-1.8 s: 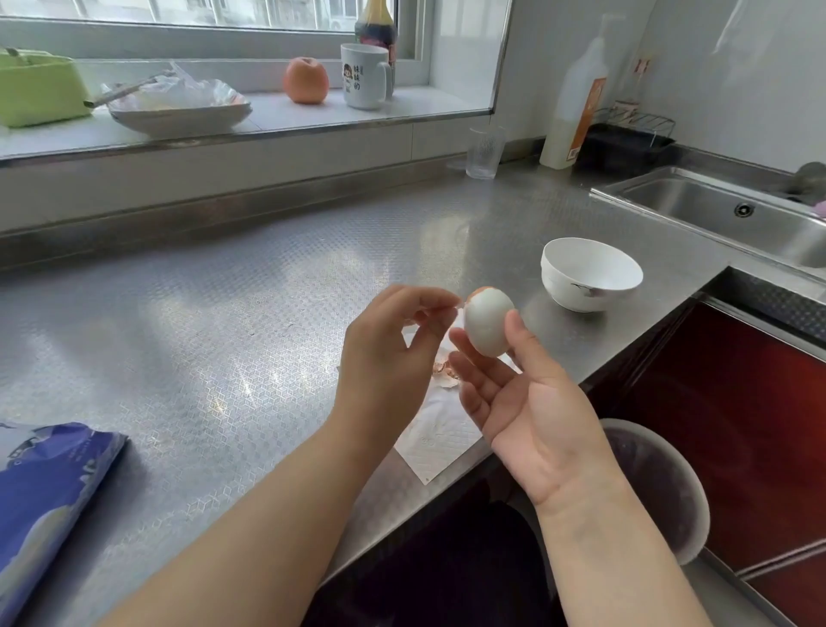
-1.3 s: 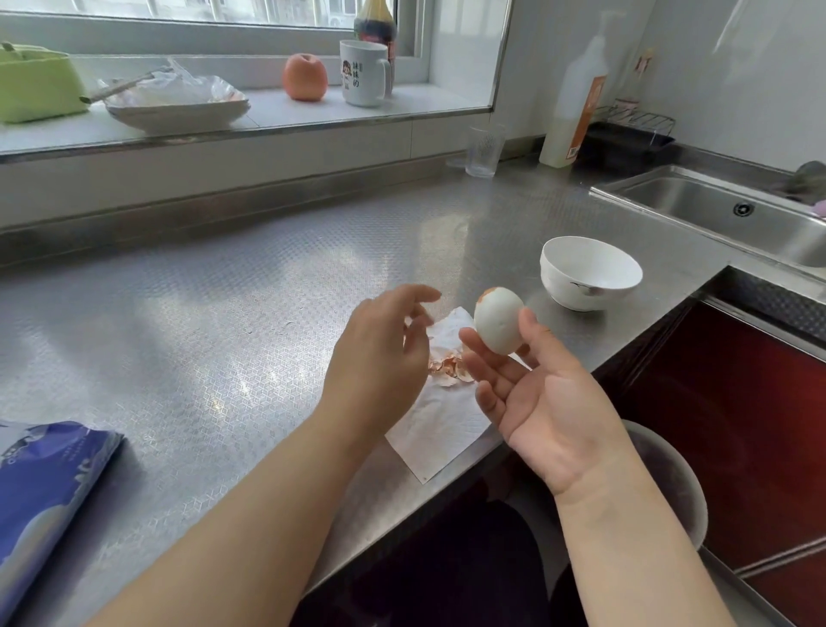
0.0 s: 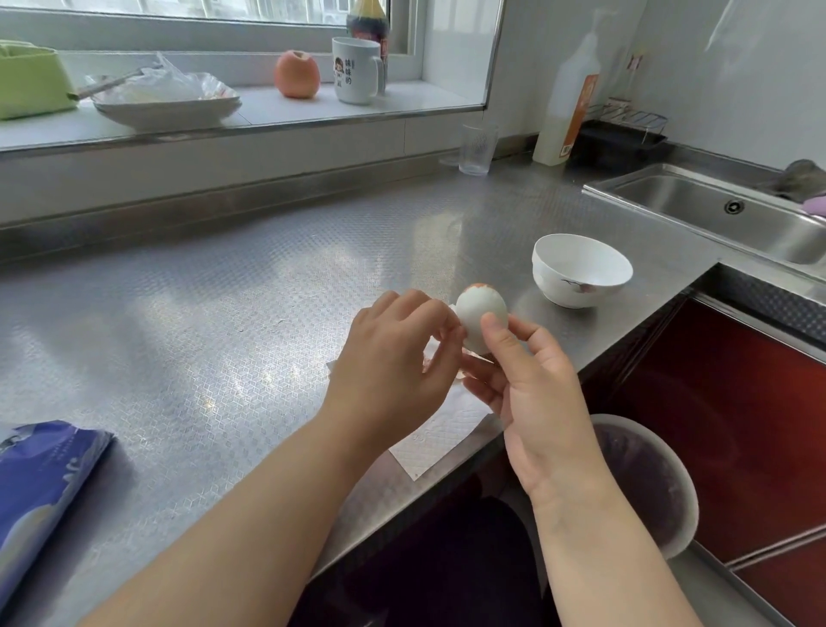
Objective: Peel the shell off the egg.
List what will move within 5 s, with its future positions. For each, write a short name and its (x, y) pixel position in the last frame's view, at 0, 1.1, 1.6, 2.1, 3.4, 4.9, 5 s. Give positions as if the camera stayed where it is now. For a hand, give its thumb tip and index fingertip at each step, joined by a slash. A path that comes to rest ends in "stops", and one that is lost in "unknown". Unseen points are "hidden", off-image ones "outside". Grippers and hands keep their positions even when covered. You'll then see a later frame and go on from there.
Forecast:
boiled egg: (480, 315) (484, 335) (486, 328) (481, 329) (496, 319) (471, 314) (475, 317)
left hand: (459, 328)/(454, 336) (461, 326)/(466, 306) (455, 316)/(466, 302) (431, 304)/(447, 303) (410, 345)/(418, 326) (436, 305)/(454, 296) (437, 306)/(454, 300)
right hand: (485, 313)/(478, 310) (505, 319)/(466, 324) (485, 328)/(479, 321) (499, 319)/(457, 334) (514, 306)/(477, 323) (481, 307)/(459, 312) (494, 307)/(456, 323)

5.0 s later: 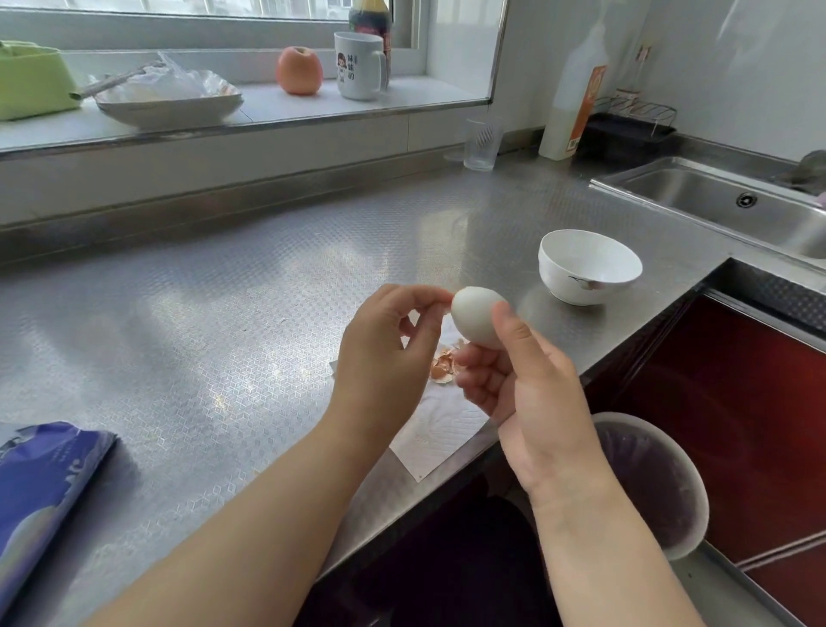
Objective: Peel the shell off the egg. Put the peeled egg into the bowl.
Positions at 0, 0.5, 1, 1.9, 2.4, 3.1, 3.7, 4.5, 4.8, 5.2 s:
boiled egg: (480, 315) (514, 313) (509, 319) (493, 333) (484, 333) (486, 332) (485, 331) (488, 330) (489, 325) (604, 227)
left hand: (441, 305)/(459, 298) (426, 328)/(434, 329) (431, 324)/(440, 302) (466, 325)/(473, 301) (456, 314)/(468, 305) (436, 328)/(440, 347) (431, 320)/(439, 294) (464, 322)/(467, 311) (448, 308)/(448, 319) (434, 327)/(445, 293)
right hand: (499, 306)/(461, 322) (535, 297)/(493, 318) (530, 304)/(488, 322) (511, 318)/(475, 339) (501, 322)/(465, 336) (505, 334)/(483, 317) (487, 354)/(495, 305) (484, 348)/(500, 308) (499, 333)/(505, 305) (596, 227)/(615, 212)

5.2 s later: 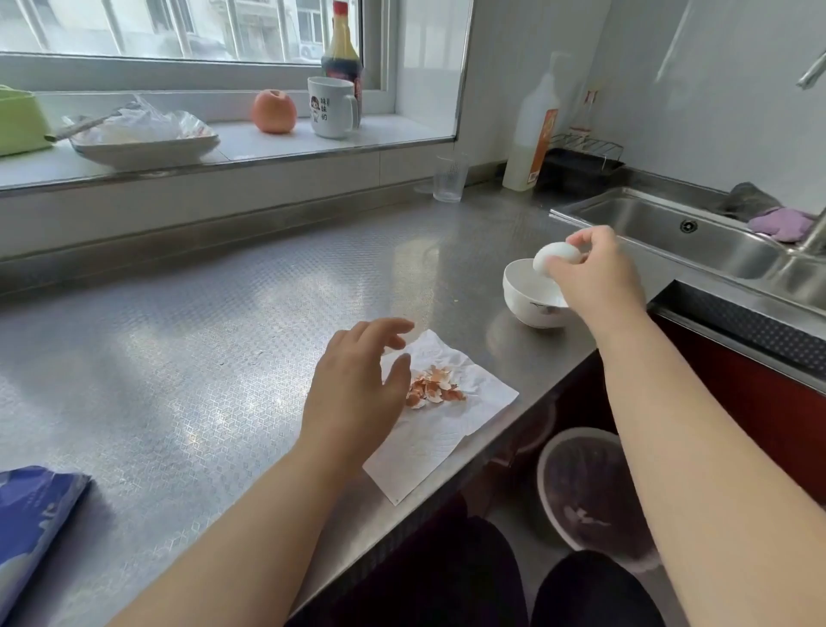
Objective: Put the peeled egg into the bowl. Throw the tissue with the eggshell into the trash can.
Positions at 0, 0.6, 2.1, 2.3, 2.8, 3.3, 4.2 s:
boiled egg: (556, 259) (546, 296) stops
white paper tissue: (435, 405) (435, 405) (435, 405) (420, 411) (431, 412) (438, 402) (676, 414)
left hand: (407, 355)/(415, 324) (369, 341)/(378, 343) (346, 380)/(313, 374) (349, 396)/(319, 390) (332, 414)/(370, 384) (390, 382)/(382, 378) (649, 410)/(647, 396)
right hand: (549, 259)/(565, 245) (459, 294)/(455, 299) (483, 350)/(465, 346) (481, 385)/(491, 380) (494, 365)/(464, 359) (465, 406)/(461, 393) (653, 415)/(660, 420)

